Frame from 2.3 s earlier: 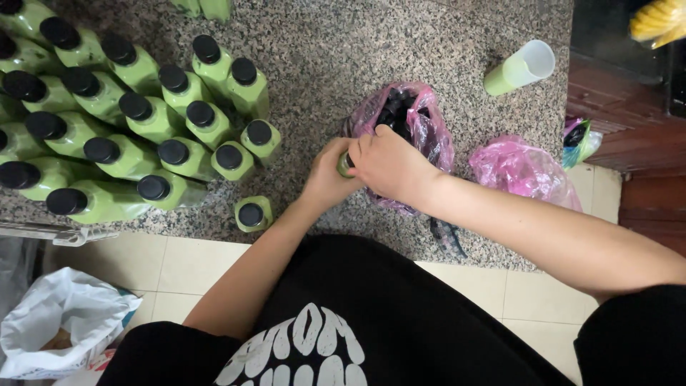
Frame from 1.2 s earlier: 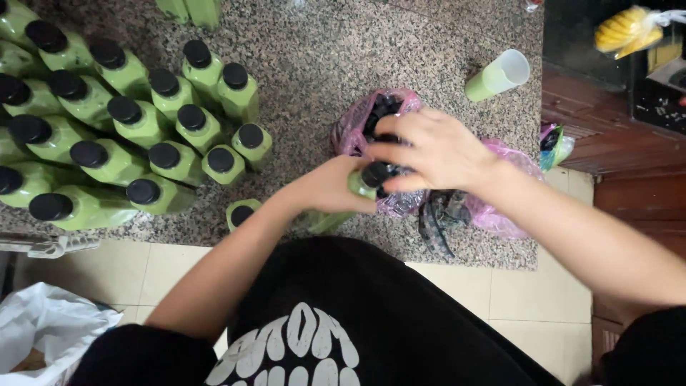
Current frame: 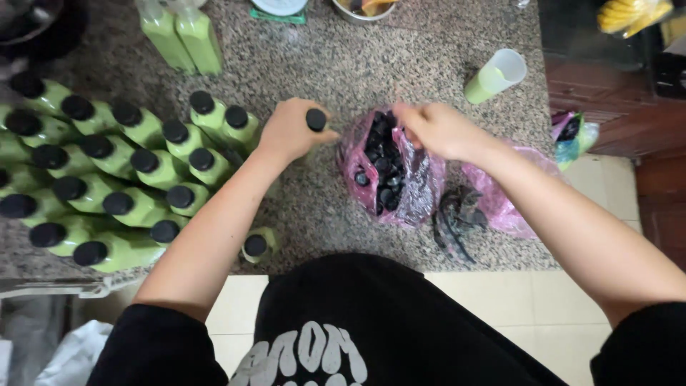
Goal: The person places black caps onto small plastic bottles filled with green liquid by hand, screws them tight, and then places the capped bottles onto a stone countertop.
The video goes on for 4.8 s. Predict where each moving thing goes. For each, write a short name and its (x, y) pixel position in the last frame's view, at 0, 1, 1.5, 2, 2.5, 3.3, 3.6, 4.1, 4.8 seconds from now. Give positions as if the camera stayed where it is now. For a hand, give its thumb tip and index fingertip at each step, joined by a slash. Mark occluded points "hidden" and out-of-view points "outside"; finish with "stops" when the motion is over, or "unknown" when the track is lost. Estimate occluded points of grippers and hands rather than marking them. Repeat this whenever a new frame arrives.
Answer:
small bottle of green liquid: (311, 133) (275, 136) stops
small bottle of green liquid: (199, 41) (216, 34) (329, 52) (367, 164) (349, 191) (340, 197) (342, 192) (348, 195) (348, 188)
black bottle cap: (315, 119) (274, 122) stops
black bottle cap: hidden hidden hidden (390, 154) (362, 175) (355, 190) (357, 189) (360, 188) hidden
left hand: (337, 137)/(327, 120) (207, 21)/(174, 0) (302, 67)/(286, 2) (357, 185)/(355, 136) (359, 204)/(336, 160) (363, 196)/(355, 178) (361, 192)/(356, 176) (367, 195)/(356, 179) (369, 192)/(359, 179)
right hand: (397, 109)/(419, 146) (405, 180)/(413, 184) (385, 137)/(382, 128) (392, 152)/(400, 141) (367, 184)/(360, 156) (341, 198)/(363, 181) (337, 186)/(363, 182) (348, 185)/(364, 178) (338, 183)/(372, 192)

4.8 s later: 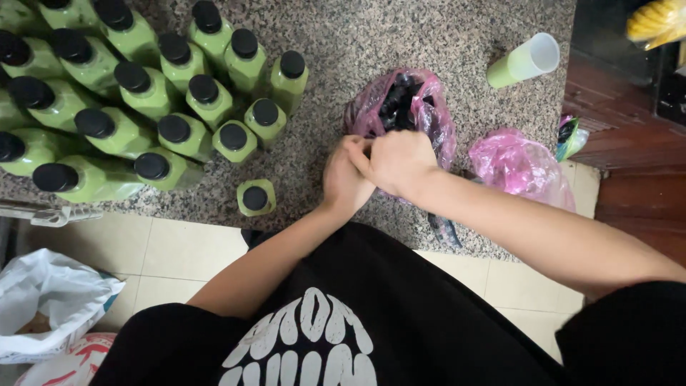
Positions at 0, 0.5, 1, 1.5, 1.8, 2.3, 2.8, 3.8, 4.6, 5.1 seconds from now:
small bottle of green liquid: (362, 155) (364, 164) (367, 165) (378, 162) (352, 158) (392, 169) (346, 36) (257, 14) stops
small bottle of green liquid: outside outside outside outside outside outside outside outside (388, 64) (364, 155)
black bottle cap: hidden hidden hidden hidden hidden (418, 129) outside outside stops
left hand: (383, 163)/(374, 147) (385, 175)/(379, 148) (384, 164)/(379, 149) (405, 154)/(404, 145) (407, 156)/(405, 146) (430, 152)/(425, 145) outside outside (398, 63)/(395, 37) (378, 164)/(369, 140)
right hand: (354, 148)/(386, 164) (372, 175)/(370, 148) (365, 161)/(385, 151) (401, 136)/(406, 152) (417, 137)/(416, 157) (457, 114)/(447, 141) (425, 143)/(431, 157) (417, 146)/(422, 152) (398, 109)/(411, 95) (400, 104)/(412, 95)

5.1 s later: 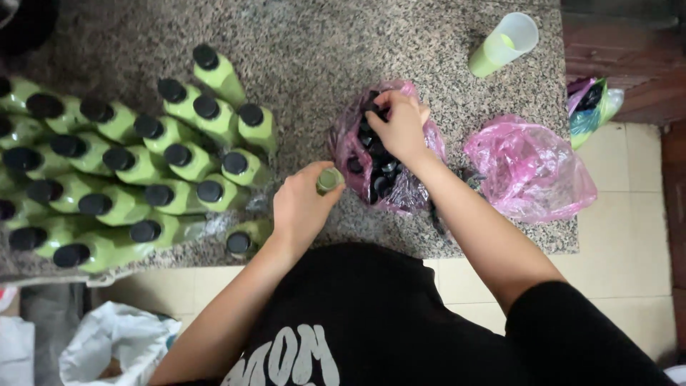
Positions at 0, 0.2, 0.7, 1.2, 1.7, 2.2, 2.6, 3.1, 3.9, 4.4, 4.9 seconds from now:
small bottle of green liquid: (328, 180) (328, 185) (331, 184) (323, 185) (328, 191) (317, 258) (307, 273) (346, 218) (249, 170) (289, 177) (289, 177)
black bottle cap: (377, 110) (357, 148) (333, 181) (332, 179) hidden hidden hidden hidden (234, 159) (285, 170) (285, 170)
pink plastic bag of black caps: (386, 148) (386, 148) (386, 148) (386, 148) (386, 148) (386, 148) (386, 148) (386, 148) (386, 148) (392, 145) (461, 134)
left hand: (342, 186)/(330, 164) (345, 188)/(331, 170) (347, 190)/(335, 164) (339, 186)/(326, 166) (342, 184)/(325, 173) (349, 260)/(358, 239) (348, 268)/(359, 247) (385, 226)/(370, 201) (332, 178)/(328, 157) (379, 177)/(364, 167) (432, 115)/(423, 108)
right hand: (367, 120)/(377, 108) (366, 150)/(361, 138) (324, 196)/(322, 170) (322, 191)/(341, 171) (312, 170)/(356, 189) (320, 247)/(324, 218) (334, 222)/(358, 229) (381, 179)/(401, 202) (400, 218)/(406, 226) (390, 153)/(403, 123) (568, 82)/(566, 87)

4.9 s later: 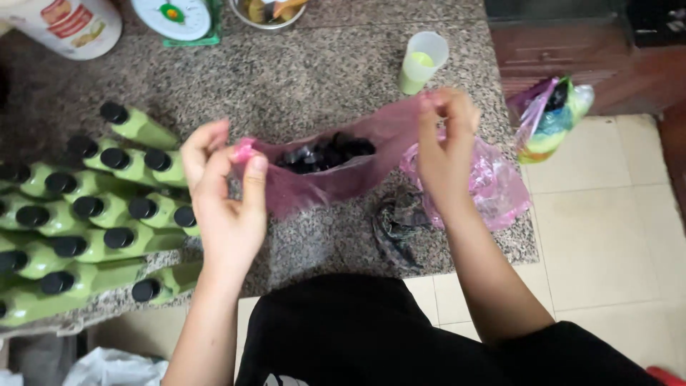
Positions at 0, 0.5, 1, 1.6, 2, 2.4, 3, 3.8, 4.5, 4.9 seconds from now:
pink plastic bag of black caps: (327, 166) (313, 211) (310, 208) (317, 219) (312, 159) (304, 177) (324, 217) (278, 304) outside outside
left hand: (261, 158)/(251, 152) (310, 189)/(325, 195) (311, 215)/(308, 210) (296, 221)/(297, 207) (281, 239)/(284, 228) (277, 239)/(280, 231) (303, 212)/(303, 199) (252, 317)/(270, 320) outside outside
right hand: (415, 107)/(420, 110) (320, 208)/(322, 183) (329, 188)/(326, 170) (325, 152)/(324, 155) (330, 94)/(340, 99) (325, 102)/(326, 108) (305, 187)/(295, 192) (228, 301)/(209, 293) outside outside

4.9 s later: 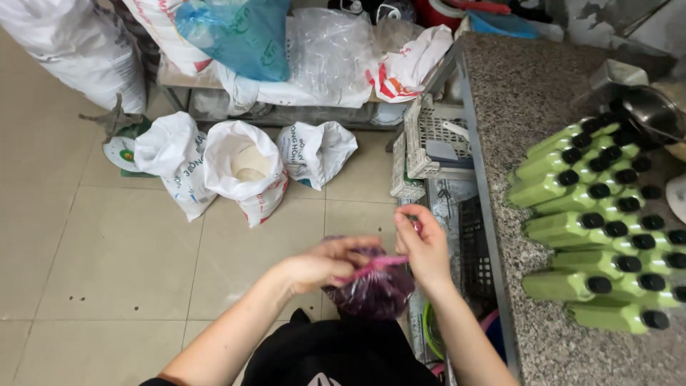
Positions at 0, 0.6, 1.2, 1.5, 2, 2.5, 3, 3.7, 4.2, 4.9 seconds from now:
pink plastic bag of black caps: (370, 281) (358, 126) (338, 22) (341, 12) outside outside outside outside outside outside
left hand: (350, 277)/(379, 245) (365, 137)/(359, 133) (357, 34)/(357, 20) outside outside outside outside outside outside outside
right hand: (398, 219)/(396, 214) (383, 131)/(379, 120) (361, 51)/(354, 34) (344, 6)/(336, 4) (352, 8)/(348, 14) (363, 6)/(357, 8) outside outside outside outside

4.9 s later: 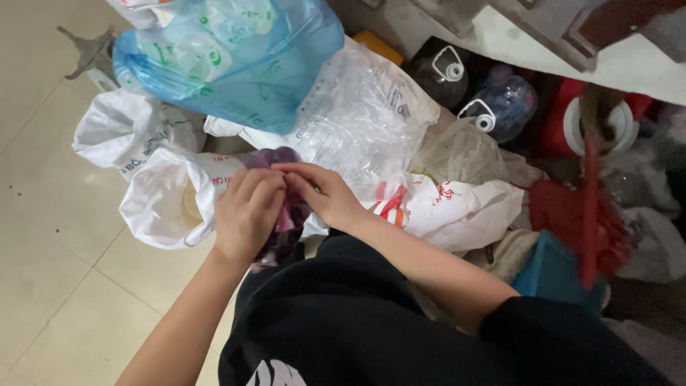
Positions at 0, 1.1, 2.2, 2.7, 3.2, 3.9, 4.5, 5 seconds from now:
pink plastic bag of black caps: (277, 209) (272, 222) (280, 265) (238, 311) (260, 331) (175, 239) (172, 362) (176, 337)
clear plastic bag: (359, 129) (357, 137) (308, 194) (247, 249) (227, 247) (233, 299) (203, 340) (161, 338)
left hand: (278, 187)/(277, 184) (261, 249)/(255, 244) (276, 257)/(253, 234) (204, 288)/(220, 284) (161, 316)/(180, 308) (143, 328)/(171, 329) (76, 385)/(68, 372) (110, 385)/(103, 368)
right hand: (293, 179)/(281, 167) (415, 147)/(424, 146) (266, 280)/(250, 225) (246, 337)/(241, 295) (272, 309)/(268, 290) (240, 234)/(227, 226) (215, 346)/(179, 334) (171, 305)/(165, 297)

